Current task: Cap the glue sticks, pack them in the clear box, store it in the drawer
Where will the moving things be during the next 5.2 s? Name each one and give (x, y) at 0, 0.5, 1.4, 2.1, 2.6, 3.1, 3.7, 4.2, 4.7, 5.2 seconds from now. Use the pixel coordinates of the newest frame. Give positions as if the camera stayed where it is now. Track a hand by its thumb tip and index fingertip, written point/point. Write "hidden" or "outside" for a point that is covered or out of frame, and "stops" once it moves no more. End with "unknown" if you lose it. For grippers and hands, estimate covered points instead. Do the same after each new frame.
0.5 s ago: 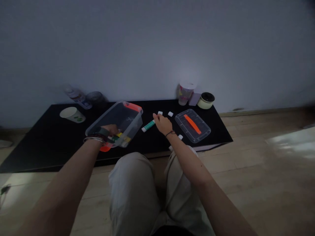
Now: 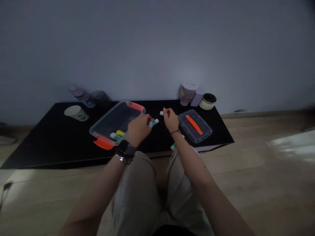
green glue stick: (174, 146) (167, 136) (156, 117) (155, 118) (154, 120) (151, 121) (152, 124) stops
white glue stick cap: hidden hidden hidden (163, 108) (161, 109) (157, 114) (158, 119) hidden hidden hidden
left hand: (151, 121)/(150, 121) (181, 141)/(179, 137) (157, 117)/(156, 120) (155, 112)/(157, 118) (155, 113)/(158, 122) (153, 115)/(154, 122) (157, 123)/(155, 126) stops
right hand: (164, 109)/(164, 114) (172, 106)/(167, 111) (170, 117)/(169, 111) (164, 107)/(165, 108) (161, 108)/(162, 108) (157, 111)/(159, 112) (157, 114)/(158, 119) stops

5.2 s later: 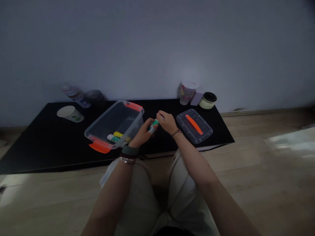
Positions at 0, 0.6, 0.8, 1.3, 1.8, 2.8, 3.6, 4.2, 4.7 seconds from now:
green glue stick: (154, 126) (153, 124) (154, 125) (137, 110) (132, 118) (125, 130) (123, 129) stops
green glue stick: hidden hidden hidden (151, 125) (151, 125) (151, 125) (153, 123) (156, 123) (156, 120)
white glue stick cap: hidden (157, 119) (150, 114) (131, 103) hidden hidden (120, 125) stops
white glue stick cap: hidden hidden hidden hidden hidden hidden (160, 113) (169, 113) (164, 111)
left hand: (159, 125)/(156, 125) (157, 123)/(155, 125) (157, 127)/(156, 122) (144, 113)/(138, 108) unknown
right hand: (157, 115)/(158, 121) (156, 112)/(158, 118) (153, 115)/(155, 117) (156, 112)/(155, 112) (156, 112)/(155, 113) (155, 112)/(155, 115) (162, 117)/(159, 111) (168, 115)/(168, 109) (164, 107)/(163, 110)

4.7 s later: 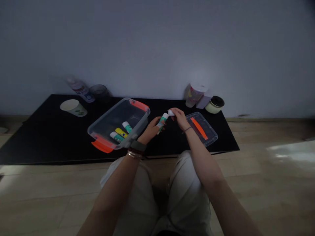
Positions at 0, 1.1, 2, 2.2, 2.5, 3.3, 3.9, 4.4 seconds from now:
white glue stick cap: (171, 113) (177, 108) (165, 113) (168, 118) hidden hidden hidden hidden
left hand: (166, 121)/(165, 120) (166, 119)/(165, 119) (163, 118)/(164, 119) (168, 121)/(166, 126) (166, 125)/(165, 125) stops
right hand: (172, 109)/(169, 112) (179, 102)/(177, 109) (165, 111)/(166, 111) (165, 111)/(168, 116) (164, 113)/(166, 120) stops

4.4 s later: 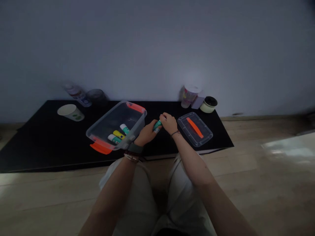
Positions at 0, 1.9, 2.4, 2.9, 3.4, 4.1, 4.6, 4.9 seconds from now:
clear plastic box with orange latches: (117, 126) (117, 126) (136, 123) (155, 122) (156, 124) (160, 123) (161, 127) (161, 126)
clear lid with orange handle: (195, 128) (195, 128) (195, 128) (195, 128) (195, 127) (192, 108) (161, 119) (160, 121)
green glue stick: (157, 125) (136, 122) (171, 129) stops
white glue stick cap: hidden (136, 117) (168, 123) (168, 123) (168, 123) (168, 123) hidden hidden
left hand: (160, 127)/(159, 125) (139, 118)/(132, 121) (137, 136)/(143, 129) (157, 136)/(162, 134) (126, 120)/(126, 118) (137, 123)/(138, 117) (134, 118)/(141, 118) (139, 123)/(141, 119)
right hand: (161, 115)/(161, 120) (157, 112)/(156, 117) (168, 106)/(165, 112) (181, 104)/(176, 110) (194, 130)/(197, 127) (195, 114)/(195, 110) (167, 121)/(167, 117) (164, 123)/(165, 119)

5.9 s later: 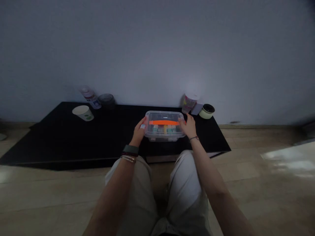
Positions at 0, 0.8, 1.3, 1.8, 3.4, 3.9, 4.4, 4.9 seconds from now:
clear plastic box with orange latches: (164, 128) (163, 128) (163, 127) (164, 127) (164, 127) (164, 128) (164, 126) (183, 160)
clear lid with orange handle: (164, 123) (164, 123) (164, 122) (164, 121) (164, 120) (164, 121) (164, 121) (183, 153)
white drawer: (170, 158) (170, 158) (170, 158) (170, 158) (188, 168) (182, 179) (180, 180) (191, 188)
left hand: (146, 124)/(147, 118) (146, 124)/(146, 118) (150, 124)/(139, 114) (149, 124)/(147, 116) (151, 162)/(155, 157) (153, 183)/(156, 180) (151, 187)/(156, 185) (153, 198)/(155, 198)
right hand: (179, 118)/(184, 113) (182, 123)/(182, 118) (181, 122)/(182, 117) (181, 121)/(182, 117) (170, 171)/(170, 172) (174, 126)/(170, 121) (165, 122)/(169, 119) (184, 158)/(181, 151)

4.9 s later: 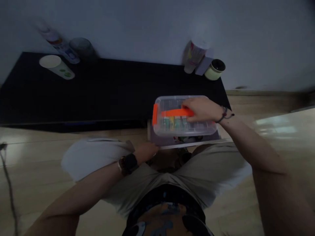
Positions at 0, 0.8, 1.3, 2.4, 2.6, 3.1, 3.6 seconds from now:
clear plastic box with orange latches: (183, 121) (172, 136) hidden hidden hidden hidden hidden
clear lid with orange handle: (184, 113) (172, 134) hidden hidden hidden hidden hidden
white drawer: (190, 144) (186, 148) (186, 146) (189, 123) (189, 121) (186, 120) (186, 120)
left hand: (155, 152)/(156, 152) (154, 154)/(156, 156) (156, 150)/(158, 151) (155, 124)/(163, 112) (153, 119)/(159, 109) (156, 119)/(159, 109) (129, 74)/(126, 56)
right hand: (185, 118)/(182, 111) (175, 138)/(172, 134) unknown

